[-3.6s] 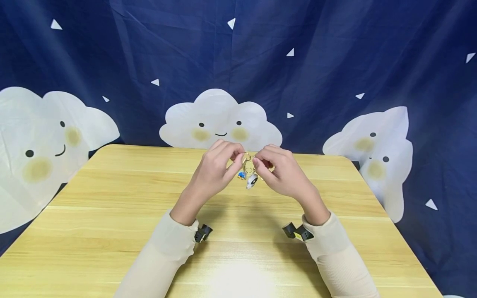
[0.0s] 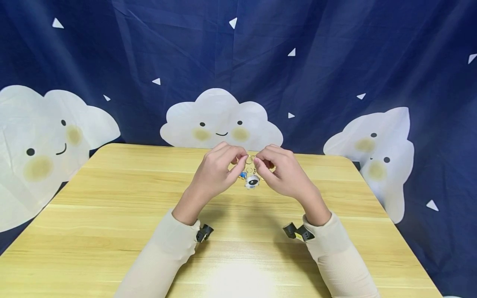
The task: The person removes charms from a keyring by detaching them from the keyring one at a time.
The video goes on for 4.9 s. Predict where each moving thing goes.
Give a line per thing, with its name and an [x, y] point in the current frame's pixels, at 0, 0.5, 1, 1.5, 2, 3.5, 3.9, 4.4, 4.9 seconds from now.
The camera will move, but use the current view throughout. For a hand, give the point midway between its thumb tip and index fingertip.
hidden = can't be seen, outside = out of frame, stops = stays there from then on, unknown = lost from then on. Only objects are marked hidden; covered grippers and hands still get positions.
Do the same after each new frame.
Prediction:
gold keyring with astronaut and blue star charms: [252, 175] [252, 175] [252, 175] [252, 175] [252, 174] [237, 185] [232, 179] stops
small silver key: [247, 169] [246, 167] [247, 169] [246, 168] [242, 167] [218, 186] [218, 179] [218, 177] [215, 176]
left hand: [243, 157] [242, 156] [243, 158] [242, 158] [238, 155] [217, 179] [215, 173] [211, 175] [206, 176]
right hand: [256, 165] [257, 165] [256, 165] [257, 165] [255, 164] [233, 173] [229, 168] stops

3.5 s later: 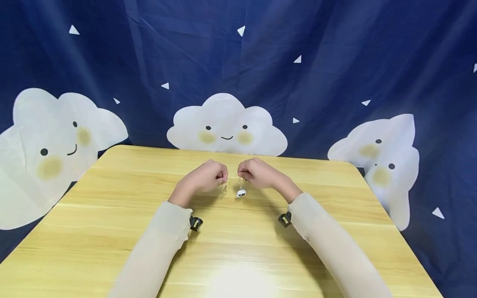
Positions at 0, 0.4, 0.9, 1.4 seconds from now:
small silver key: [224, 189] [223, 182] [223, 180] [220, 179]
left hand: [222, 181] [221, 176] [216, 177] [212, 178]

